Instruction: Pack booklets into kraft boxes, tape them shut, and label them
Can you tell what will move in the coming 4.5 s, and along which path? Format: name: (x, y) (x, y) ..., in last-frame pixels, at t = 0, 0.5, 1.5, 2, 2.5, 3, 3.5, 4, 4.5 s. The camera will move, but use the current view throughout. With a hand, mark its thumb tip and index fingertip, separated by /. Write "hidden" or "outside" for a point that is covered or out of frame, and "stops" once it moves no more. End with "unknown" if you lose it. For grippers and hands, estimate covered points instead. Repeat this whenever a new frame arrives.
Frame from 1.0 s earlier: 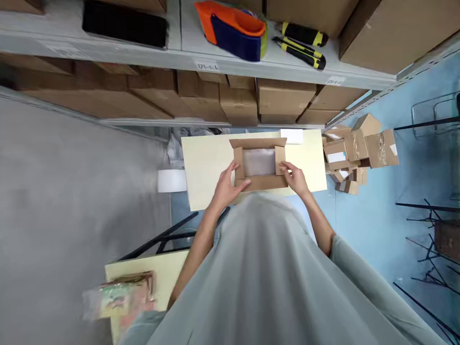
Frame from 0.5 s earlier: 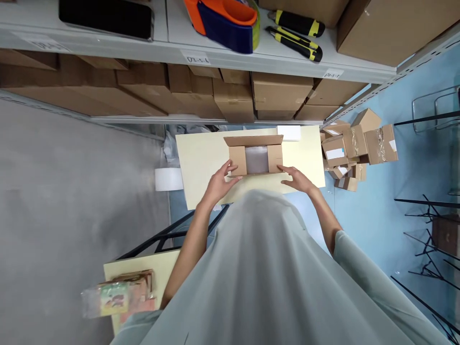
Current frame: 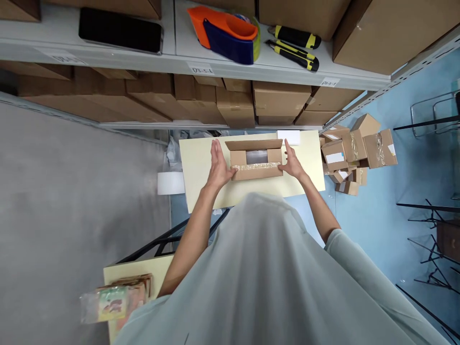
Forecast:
kraft cardboard box: (256, 160) (256, 163) (255, 163) (255, 164) (256, 164) (253, 170) (257, 166) stops
orange and blue tape dispenser: (226, 35) (226, 35) (226, 35) (226, 35) (226, 35) (226, 35) (224, 32) (221, 85) (255, 162)
left hand: (240, 166)/(219, 139) (237, 168)/(239, 165) (235, 161)/(232, 160) (234, 161)/(232, 160) stops
right hand: (277, 165)/(284, 139) (275, 165)/(277, 158) (276, 158)/(275, 156) (276, 158)/(275, 156) (277, 160)/(276, 157) (266, 146)/(268, 143) (227, 55)/(238, 37) (218, 105)/(232, 102) (250, 173)/(257, 169)

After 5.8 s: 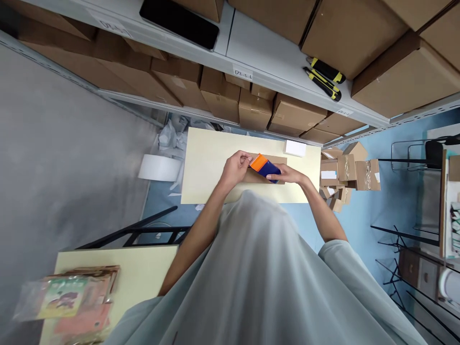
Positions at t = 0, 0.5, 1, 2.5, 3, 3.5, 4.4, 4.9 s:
orange and blue tape dispenser: (266, 169) (262, 170) (269, 171) (266, 169) (268, 169) (284, 170) (300, 170) (307, 163)
left hand: (252, 157)/(250, 159) (243, 161)/(240, 164) (227, 164)/(227, 167) (237, 167)/(234, 167) (262, 184)/(251, 160) stops
right hand: (266, 179)/(268, 176) (262, 185)/(271, 181) (266, 184)/(282, 183) (258, 180)/(273, 176) (258, 181)/(271, 178) (275, 181)/(284, 178) (296, 179)/(299, 175) (303, 171)/(306, 169)

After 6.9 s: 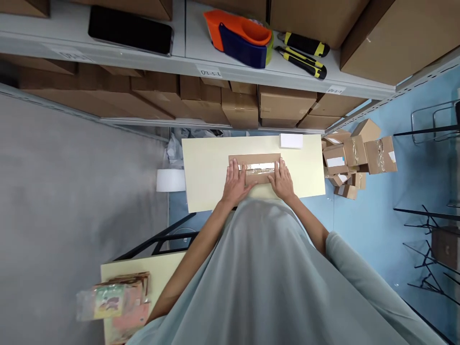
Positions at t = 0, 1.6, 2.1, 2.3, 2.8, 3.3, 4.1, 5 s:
right hand: (267, 174)/(274, 161) (272, 161)/(284, 155) (263, 161)/(277, 152) (274, 159)/(285, 152) (267, 157)/(281, 150) unknown

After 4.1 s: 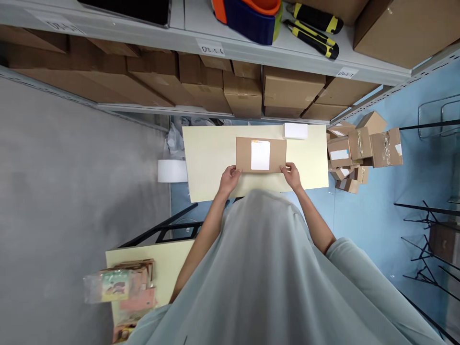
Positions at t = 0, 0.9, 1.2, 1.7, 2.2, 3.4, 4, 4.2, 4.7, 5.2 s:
kraft cardboard box: (261, 155) (259, 163) (259, 167) (258, 155) stops
white shipping label: (296, 130) (296, 130) (296, 130) (296, 130) (296, 130) (296, 129) (296, 129) (296, 127) (279, 118) (271, 117)
left hand: (241, 170)/(238, 165) (243, 178)/(237, 169) (245, 185)/(238, 176) (240, 169)/(239, 161) (273, 141)/(272, 127) (293, 135)/(293, 136) (293, 134)/(294, 133) (293, 132)/(293, 130) (276, 119)/(275, 114) unknown
right hand: (279, 164)/(282, 164) (280, 172)/(280, 165) (280, 181)/(281, 173) (279, 164)/(277, 161) (290, 140)/(288, 137) (307, 136)/(302, 135) (308, 135)/(304, 133) (302, 134)/(297, 129) (287, 131)/(291, 131) (281, 136)/(292, 127)

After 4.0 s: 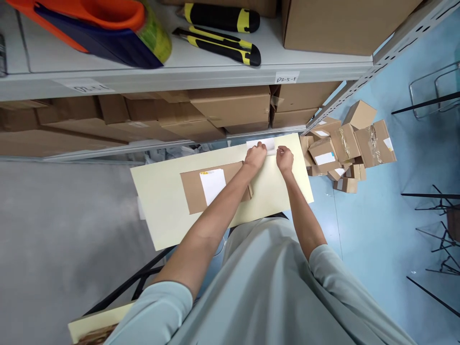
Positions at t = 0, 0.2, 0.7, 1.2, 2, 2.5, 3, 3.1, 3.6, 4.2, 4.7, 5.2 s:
white shipping label: (263, 146) (262, 144) (236, 139) (223, 143) (191, 151) (189, 210) (188, 215) (182, 218) (173, 222) (163, 234) (183, 231) (202, 210)
left hand: (260, 153)/(263, 150) (260, 151)/(261, 148) (233, 141)/(232, 136) unknown
right hand: (279, 150)/(276, 147) (271, 151)/(266, 145) (255, 149)/(261, 148) (250, 155)/(262, 142) (250, 156)/(264, 142) (226, 189)/(231, 188) (201, 225)/(224, 217) (196, 228)/(220, 218) (186, 233)/(212, 222) (178, 234)/(192, 223) (192, 232)/(197, 231) (222, 213)/(229, 211)

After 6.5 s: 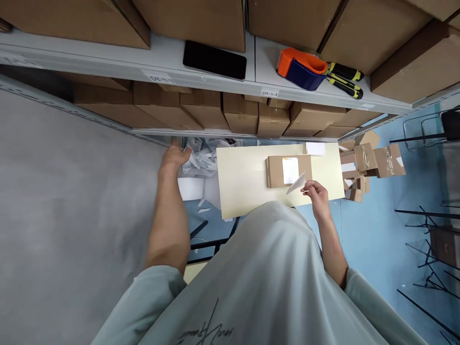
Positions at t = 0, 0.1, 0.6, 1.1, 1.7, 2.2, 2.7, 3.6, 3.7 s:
white shipping label: (297, 183) (297, 182) (300, 173) (305, 175) (308, 180) (306, 178) (298, 175) (288, 168) (288, 169)
left hand: (194, 145)/(188, 145) (210, 151)/(205, 147) (298, 177)/(292, 175) (298, 175)/(290, 179) (310, 182)/(300, 181) (304, 177)/(293, 170) (295, 175)/(289, 179) (281, 171)/(282, 171) (281, 170)/(282, 171)
right hand: (306, 183)/(305, 186) (305, 183)/(305, 185) (301, 184)/(299, 187) (305, 187)/(302, 186) (315, 178)/(311, 180) (318, 181)/(318, 183) (306, 174)/(306, 177) (296, 167)/(294, 169) (295, 167)/(293, 169)

